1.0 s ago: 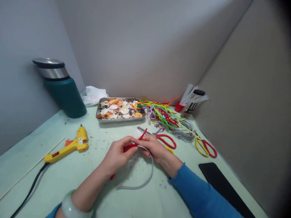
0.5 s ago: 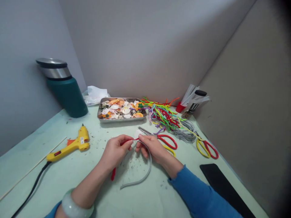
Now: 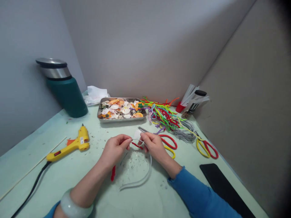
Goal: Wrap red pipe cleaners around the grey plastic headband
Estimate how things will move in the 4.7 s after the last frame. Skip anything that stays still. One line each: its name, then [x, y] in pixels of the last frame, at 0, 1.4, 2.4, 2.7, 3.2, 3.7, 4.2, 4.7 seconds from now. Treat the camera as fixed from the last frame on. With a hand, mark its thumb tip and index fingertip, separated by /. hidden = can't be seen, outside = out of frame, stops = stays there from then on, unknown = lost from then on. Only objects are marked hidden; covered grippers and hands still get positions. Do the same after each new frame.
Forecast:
grey plastic headband: [139, 140] [145, 141] [135, 137] [135, 136] [139, 139] [145, 149] [146, 148] [146, 146]
red pipe cleaner: [136, 145] [134, 142] [132, 142] [131, 140] [133, 140] [136, 144] stops
left hand: [133, 138]/[132, 142] [134, 140]/[132, 141] [130, 137]/[129, 139] [129, 137]/[129, 139] [131, 140]/[131, 142] [137, 144]/[135, 147] [137, 143]/[135, 145] [138, 142]/[138, 144]
right hand: [141, 133]/[139, 144] [135, 145]/[136, 149] [135, 145]/[134, 144] [137, 143]/[135, 144] [139, 139]/[137, 140] [138, 140]/[137, 143] [136, 142]/[137, 145] [136, 141]/[136, 147]

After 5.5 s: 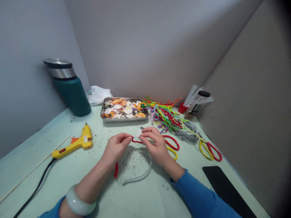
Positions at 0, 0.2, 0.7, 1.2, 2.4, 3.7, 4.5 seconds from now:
grey plastic headband: [137, 138] [135, 137] [138, 137] [140, 139] [148, 147] [146, 137] [143, 136]
red pipe cleaner: [135, 142] [133, 140] [133, 141] [135, 139] [138, 144] [136, 135] [134, 138]
right hand: [143, 137]/[140, 138] [140, 142]/[136, 141] [138, 143]/[136, 145] [141, 140]/[138, 142] [139, 140]/[140, 144] [141, 136]/[144, 134] [139, 140]/[140, 143]

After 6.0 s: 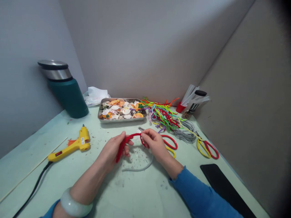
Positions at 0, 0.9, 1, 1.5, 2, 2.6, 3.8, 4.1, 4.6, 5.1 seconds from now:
grey plastic headband: [142, 136] [147, 131] [149, 131] [150, 129] [150, 129] [150, 129] [144, 146] stops
red pipe cleaner: [135, 134] [138, 130] [138, 129] [139, 125] [140, 126] [140, 127] [135, 144] [136, 145] [136, 148] [134, 148]
left hand: [127, 132]/[133, 142] [127, 134]/[130, 139] [126, 132]/[130, 135] [130, 134]/[128, 129] [131, 133]/[126, 133] [131, 135]/[127, 136] [136, 144]/[137, 140] [134, 143]/[136, 142] [135, 142]/[135, 147] [135, 141]/[130, 148]
right hand: [142, 134]/[142, 136] [148, 130]/[147, 130] [149, 130]/[149, 129] [150, 129]/[151, 130] [151, 129]/[150, 129] [151, 128]/[151, 129] [136, 142]/[136, 143] [137, 142]/[139, 143] [136, 142]/[137, 143] [136, 145]/[135, 143]

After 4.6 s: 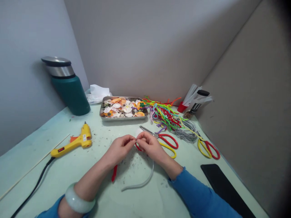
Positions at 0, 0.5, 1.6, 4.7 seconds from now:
right hand: [137, 141]/[138, 141] [137, 143]/[136, 142] [137, 141]/[140, 143] [136, 145]/[135, 147]

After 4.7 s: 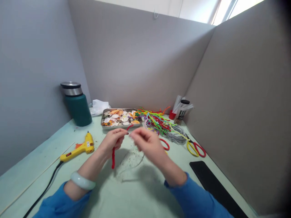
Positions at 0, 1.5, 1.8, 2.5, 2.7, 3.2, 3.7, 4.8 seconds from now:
grey plastic headband: hidden [140, 144] [136, 137] [137, 136] [139, 137] [139, 140] [137, 140] [139, 141]

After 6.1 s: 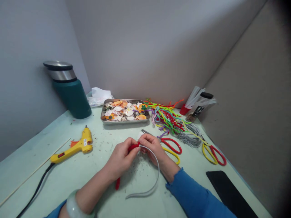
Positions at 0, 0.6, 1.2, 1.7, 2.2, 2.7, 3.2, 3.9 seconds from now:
grey plastic headband: [149, 149] [148, 150] [144, 138] [146, 140] [146, 138] [144, 142] [142, 141] [142, 144]
red pipe cleaner: [136, 145] [133, 147] [133, 141] [133, 141] [134, 139] [131, 142] stops
left hand: [139, 147]/[138, 149] [141, 147]/[142, 149] [132, 136]/[129, 142] [133, 136]/[131, 142] [132, 139]/[135, 138] [129, 142]/[134, 140] [130, 142]/[134, 141] [131, 142]/[136, 142]
right hand: [139, 140]/[141, 145] [137, 141]/[140, 147] [134, 144]/[134, 144] [134, 143]/[133, 143] [135, 143]/[133, 140] [145, 133]/[138, 136] [138, 139]/[137, 139] [134, 145]/[134, 141]

